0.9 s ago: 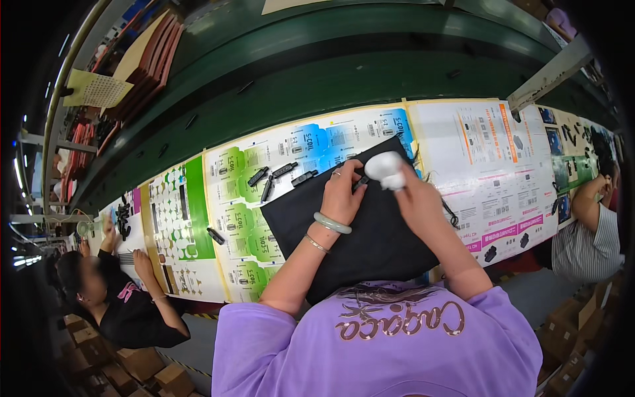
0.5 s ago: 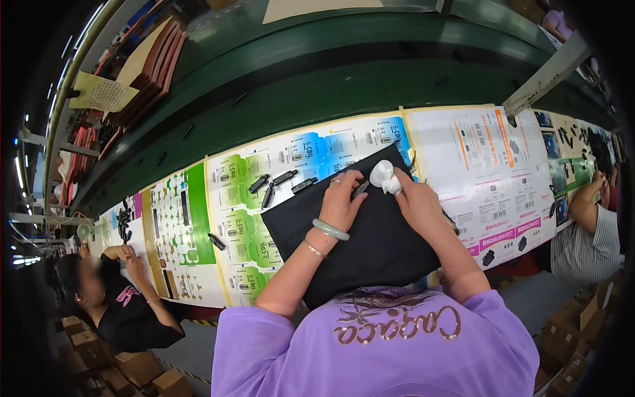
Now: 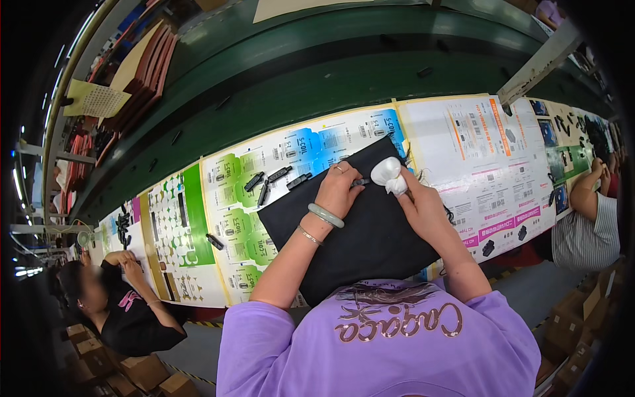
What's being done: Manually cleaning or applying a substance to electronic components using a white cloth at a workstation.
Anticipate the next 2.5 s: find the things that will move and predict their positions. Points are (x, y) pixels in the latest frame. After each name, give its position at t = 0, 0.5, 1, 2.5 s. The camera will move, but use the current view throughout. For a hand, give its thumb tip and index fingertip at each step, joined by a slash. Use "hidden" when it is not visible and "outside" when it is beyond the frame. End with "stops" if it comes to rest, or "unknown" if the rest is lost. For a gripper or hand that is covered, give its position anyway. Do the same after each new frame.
small black electronic component: (425, 71) (425, 71) (425, 71) (345, 198)
left hand: (361, 189)/(359, 178) (356, 179)/(353, 170) (321, 65)/(332, 54) (360, 188)/(354, 183)

